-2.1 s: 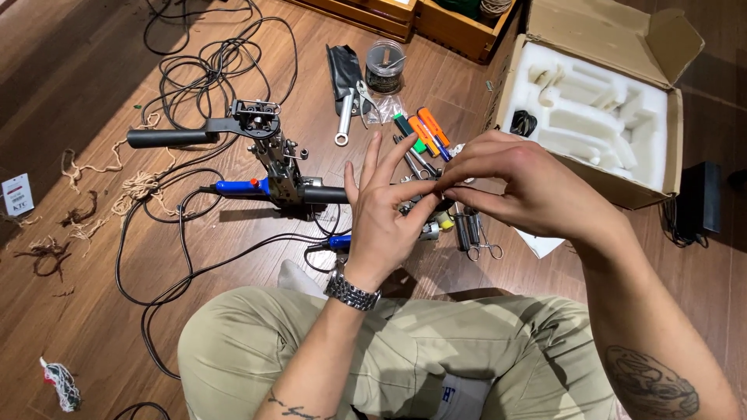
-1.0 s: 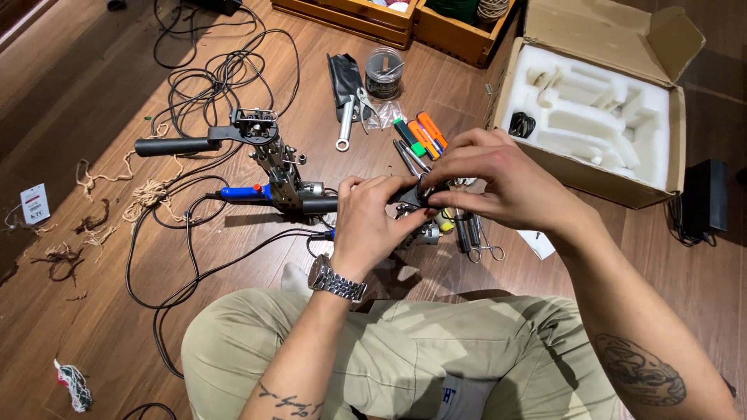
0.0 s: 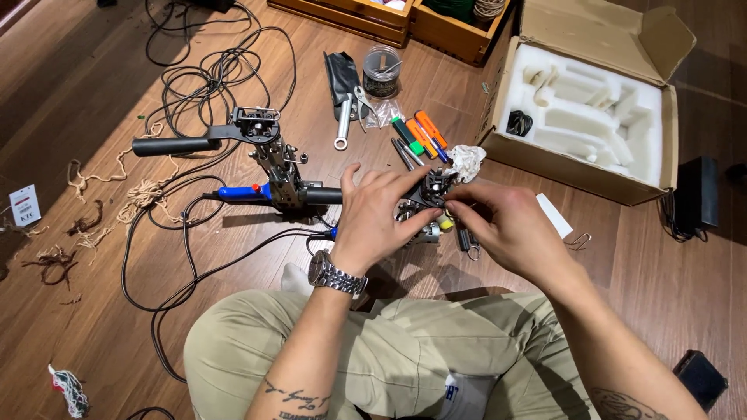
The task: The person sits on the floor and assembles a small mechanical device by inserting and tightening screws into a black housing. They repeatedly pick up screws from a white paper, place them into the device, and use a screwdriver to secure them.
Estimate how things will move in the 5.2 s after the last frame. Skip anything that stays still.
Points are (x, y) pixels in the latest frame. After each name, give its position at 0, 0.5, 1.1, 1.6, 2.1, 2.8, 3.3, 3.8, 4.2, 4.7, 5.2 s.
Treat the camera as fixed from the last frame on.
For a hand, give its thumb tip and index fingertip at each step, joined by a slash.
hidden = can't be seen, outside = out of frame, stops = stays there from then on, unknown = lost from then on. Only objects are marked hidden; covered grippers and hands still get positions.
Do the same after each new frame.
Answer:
left hand: (438, 214)/(432, 168) (436, 214)/(429, 177) (437, 214)/(427, 178) (438, 214)/(428, 178) (441, 218)/(431, 174) (439, 217)/(432, 175) (436, 217)/(430, 177) (434, 215)/(428, 177) (437, 214)/(429, 177) (444, 215)/(431, 173) (439, 197)/(432, 176)
right hand: (452, 203)/(442, 196) (451, 198)/(440, 193) (456, 203)/(442, 194) (471, 199)/(450, 194) (449, 205)/(443, 194) (442, 201)/(452, 196) (437, 201)/(453, 203) (440, 200)/(458, 205) (440, 202)/(451, 199) (461, 205)/(459, 198) (577, 191)/(581, 192)

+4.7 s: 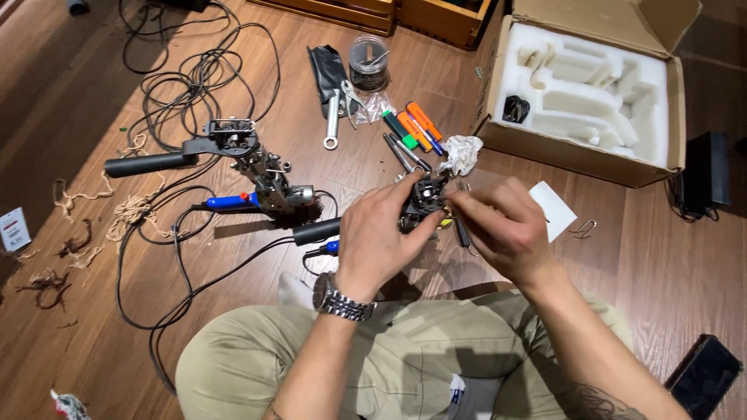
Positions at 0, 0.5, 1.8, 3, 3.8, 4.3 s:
small black screw: hidden hidden (533, 221) (508, 156) (417, 182) hidden
left hand: (437, 220)/(422, 175) (430, 201)/(422, 179) (438, 214)/(423, 180) (437, 223)/(419, 183) stops
right hand: (455, 207)/(452, 201) (580, 178)/(584, 179) (535, 229)/(537, 225) (512, 156)/(514, 146) (426, 184)/(422, 183) (429, 188)/(412, 183)

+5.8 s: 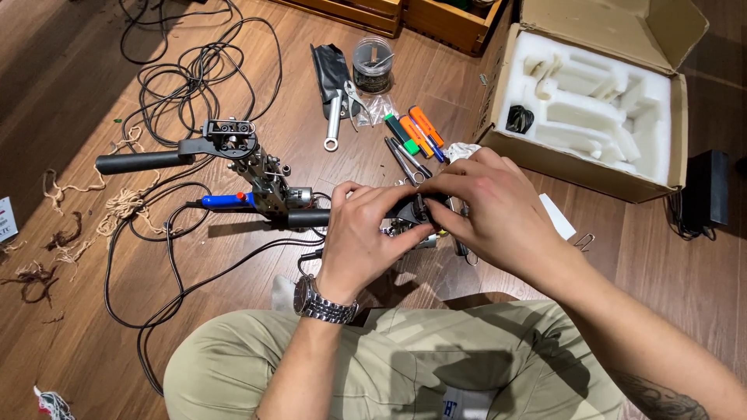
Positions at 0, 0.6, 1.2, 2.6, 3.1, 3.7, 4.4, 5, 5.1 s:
tufting gun with black housing and blue grip: (409, 217) (409, 217) (406, 217) (409, 219) (409, 219) (415, 221) (402, 233) stops
left hand: (434, 230)/(416, 190) (434, 230)/(416, 190) (430, 227)/(416, 190) (436, 231)/(417, 189) (441, 232)/(418, 188) (444, 231)/(419, 190) (420, 273)/(422, 222) (416, 281)/(426, 229) (417, 279)/(426, 231)
right hand: (427, 206)/(416, 193) (427, 208)/(418, 192) (424, 204)/(429, 191) (425, 208)/(436, 190) (422, 208)/(424, 193) (426, 194)/(427, 186) (458, 207)/(448, 205) (429, 207)/(419, 205) (428, 209)/(421, 208)

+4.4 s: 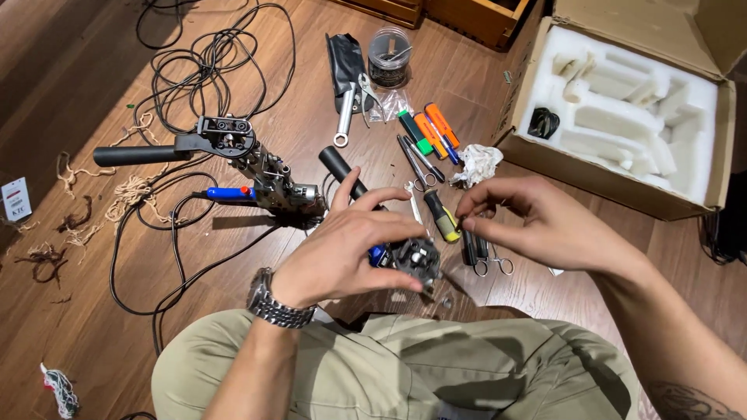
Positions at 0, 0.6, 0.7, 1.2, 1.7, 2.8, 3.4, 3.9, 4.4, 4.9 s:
small black screw: hidden (424, 225) (425, 227) (450, 231) (424, 239) (438, 196) (465, 217) (427, 233) hidden hidden
left hand: (418, 296)/(425, 237) (414, 303)/(429, 248) (415, 301)/(429, 249) (421, 299)/(433, 248) (424, 290)/(430, 234) (422, 278)/(425, 225) (419, 247)/(417, 235) (423, 248)/(420, 233) stops
right hand: (466, 225)/(456, 222) (433, 224)/(423, 220) (433, 226)/(425, 223) (459, 238)/(452, 225) (436, 252)/(421, 240) (475, 195)/(450, 185) (469, 221)/(481, 205) (437, 233)/(448, 219) (430, 249)/(439, 231) (441, 242)/(433, 234)

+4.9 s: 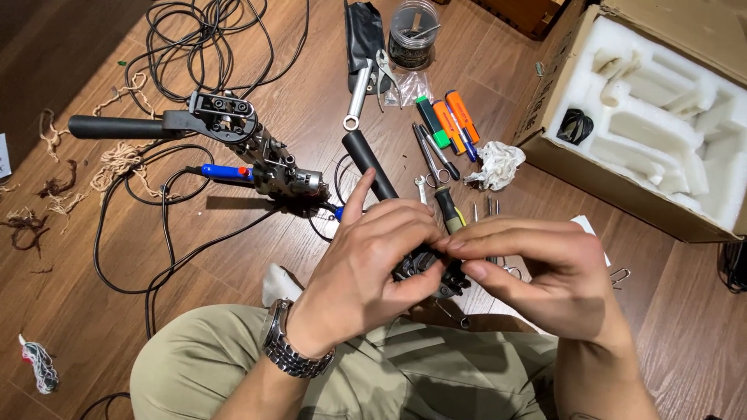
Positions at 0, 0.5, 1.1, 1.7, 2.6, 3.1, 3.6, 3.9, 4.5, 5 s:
tufting gun with black housing and blue grip: (420, 264) (420, 264) (420, 263) (433, 279) stops
left hand: (446, 267)/(439, 251) (441, 269)/(436, 257) (438, 267)/(440, 244) (447, 261)/(450, 253) (439, 260)/(446, 246) (447, 259)/(458, 242) (449, 260)/(461, 244) (432, 259)/(440, 242) (438, 257)/(445, 248) (440, 263)/(455, 250)
right hand: (465, 269)/(456, 257) (470, 276)/(454, 262) (432, 251)/(430, 236) (453, 263)/(473, 257) (443, 246)/(443, 235) (453, 260)/(464, 248) (465, 279)/(446, 253) (438, 248)/(452, 250) (444, 268)/(483, 276) (441, 253)/(464, 246)

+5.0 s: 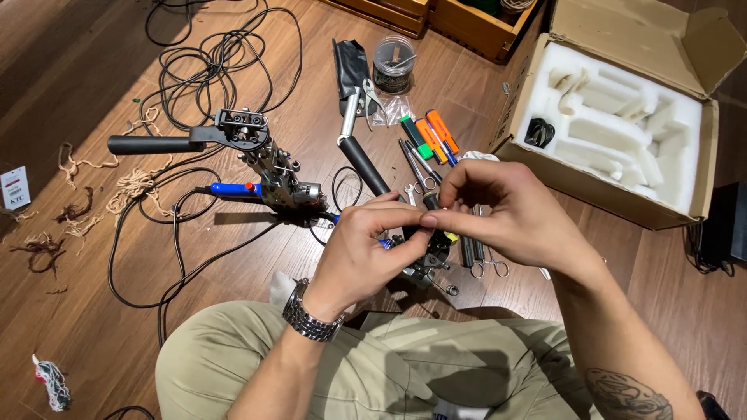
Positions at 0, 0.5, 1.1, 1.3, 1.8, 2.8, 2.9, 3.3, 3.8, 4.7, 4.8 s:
left hand: (426, 233)/(438, 223) (430, 230)/(428, 221) (435, 234)/(440, 223) (424, 234)/(441, 218) (425, 230)/(430, 223) (426, 231)/(436, 219) (411, 222)/(422, 206) (412, 228)/(431, 217) (419, 236)/(428, 214) stops
right hand: (426, 221)/(444, 215) (446, 230)/(429, 217) (448, 229)/(429, 214) (438, 249)/(419, 230) (428, 231)/(412, 208) (427, 229)/(430, 225) (422, 222)/(421, 213) (442, 240)/(437, 226) (427, 231)/(412, 222) (450, 233)/(427, 211) (443, 234)/(429, 216)

